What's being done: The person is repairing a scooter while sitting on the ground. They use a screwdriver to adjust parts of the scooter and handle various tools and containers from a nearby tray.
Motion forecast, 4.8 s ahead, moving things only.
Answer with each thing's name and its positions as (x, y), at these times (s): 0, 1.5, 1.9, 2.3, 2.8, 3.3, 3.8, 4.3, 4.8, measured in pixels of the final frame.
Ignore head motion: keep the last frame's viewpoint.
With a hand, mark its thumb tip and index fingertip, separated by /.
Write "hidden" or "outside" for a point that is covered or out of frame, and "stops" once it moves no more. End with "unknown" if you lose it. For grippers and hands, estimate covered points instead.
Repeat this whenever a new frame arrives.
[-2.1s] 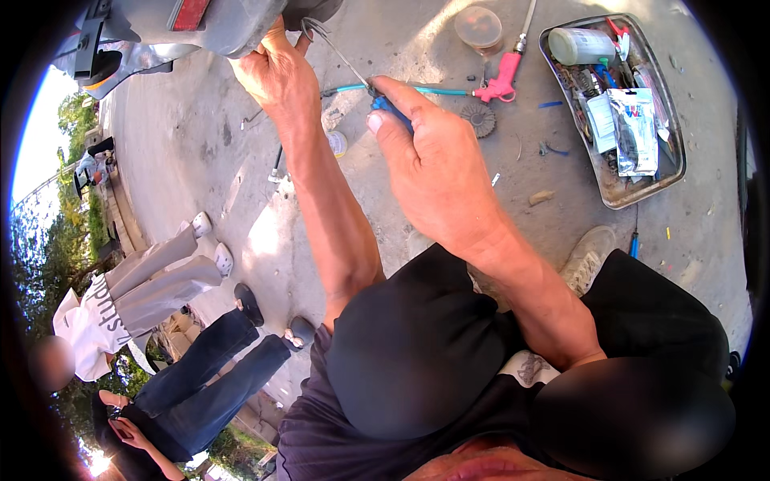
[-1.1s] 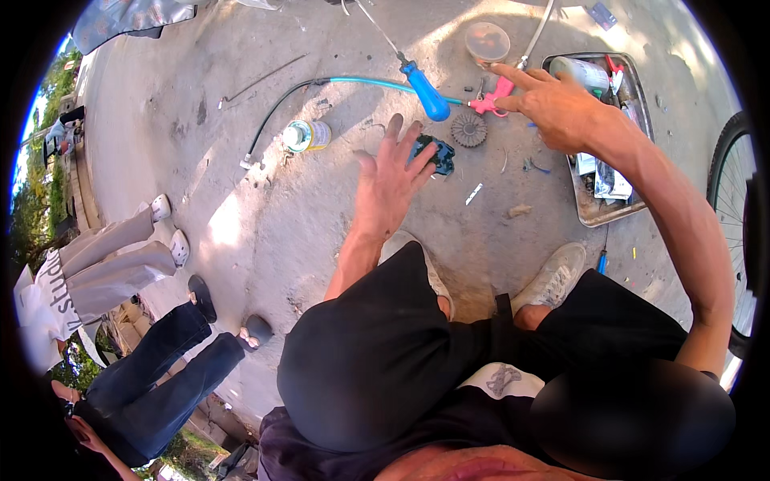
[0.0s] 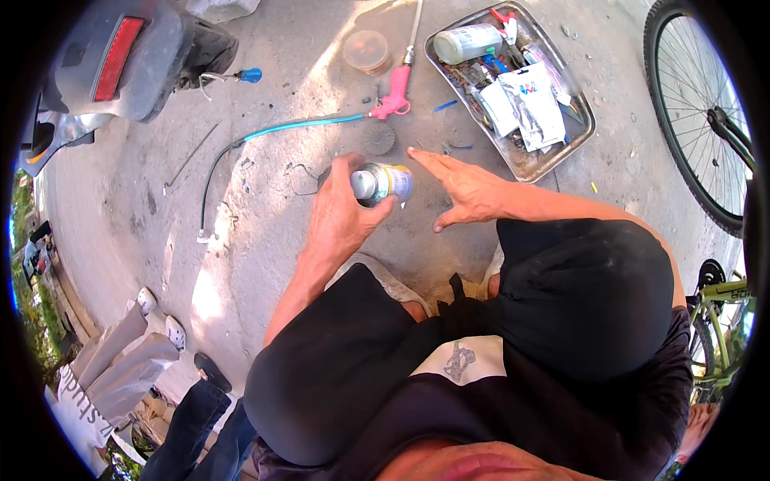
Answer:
small glue can with yellow label: (383, 184) (490, 208) (509, 239) (530, 132) (543, 147) (527, 55) stops
small blue screwdriver: (575, 216) (575, 216) (575, 216) (575, 216) (575, 216) (575, 216) (575, 216) (585, 186) (549, 48)
metal tool tray: (511, 90) (511, 90) (511, 90) (511, 90) (526, 87) (530, 63) (522, 30) (529, 18) (529, 18)
pink air gun with hose: (395, 96) (395, 96) (395, 96) (395, 96) (395, 96) (415, 91) (390, 57) (390, 64) (390, 64)
round gray ribbed disc: (377, 138) (377, 138) (377, 138) (377, 138) (377, 138) (400, 140) (370, 104) (357, 98) (357, 98)
left hand: (393, 196)/(361, 156) (463, 231)/(480, 205) (467, 258)/(497, 250) (424, 135)/(419, 98) (403, 49)/(390, 13) (417, 115)/(397, 97) (381, 79)/(369, 56) (400, 132)/(398, 113) (443, 176)/(445, 149)
right hand: (444, 224)/(419, 148) (491, 236)/(469, 199) (512, 271)/(477, 243) (515, 168)/(523, 110) (522, 184)/(570, 132) (519, 138)/(549, 91) (528, 105)/(554, 66) (580, 189)/(587, 177) (467, 194)/(464, 166)

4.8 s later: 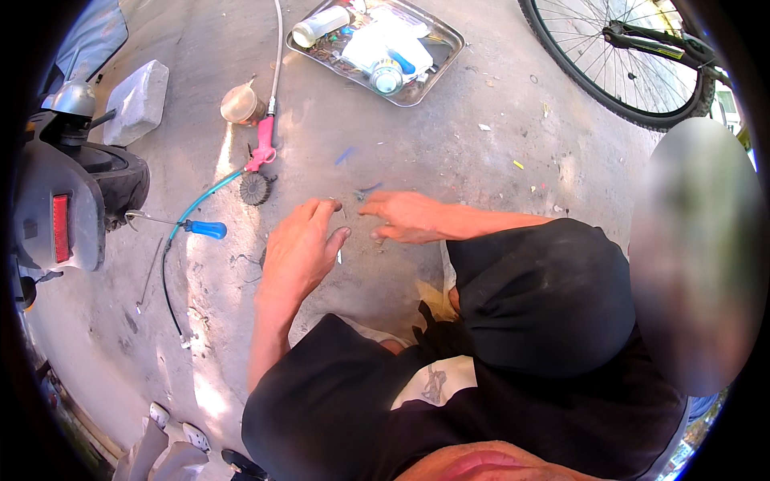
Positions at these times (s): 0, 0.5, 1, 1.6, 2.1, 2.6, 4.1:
left hand: (346, 231)/(338, 207) (506, 178)/(522, 144) (483, 224)/(505, 192) (550, 143)/(570, 121) (582, 159)/(566, 128) (589, 153)/(603, 133) (543, 180)/(554, 171)
right hand: (382, 234)/(370, 210) (450, 237)/(446, 224) (452, 218)/(452, 205) (467, 157)/(455, 137) (503, 150)/(491, 146) (552, 140)/(544, 125) (633, 230)/(635, 234)

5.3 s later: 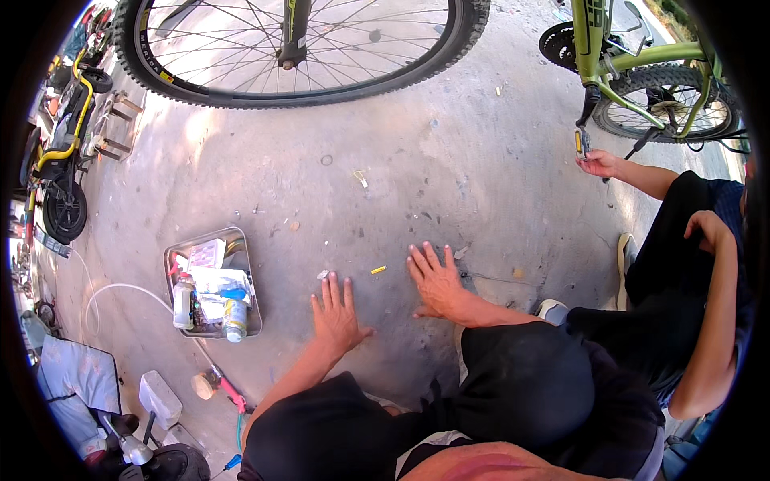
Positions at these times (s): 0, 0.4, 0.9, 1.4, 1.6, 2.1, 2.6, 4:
left hand: (370, 327)/(343, 279) (386, 355)/(373, 306) (306, 297)/(310, 278) (379, 330)/(340, 293) (398, 351)/(380, 306) (370, 331)/(342, 290) (391, 338)/(362, 295) (334, 437)/(307, 416)
right hand: (419, 310)/(414, 258) (426, 302)/(411, 277) (445, 319)/(416, 276) (428, 300)/(412, 277) (428, 306)/(425, 288) (405, 289)/(400, 267) (405, 355)/(389, 328) (400, 466)/(391, 447)

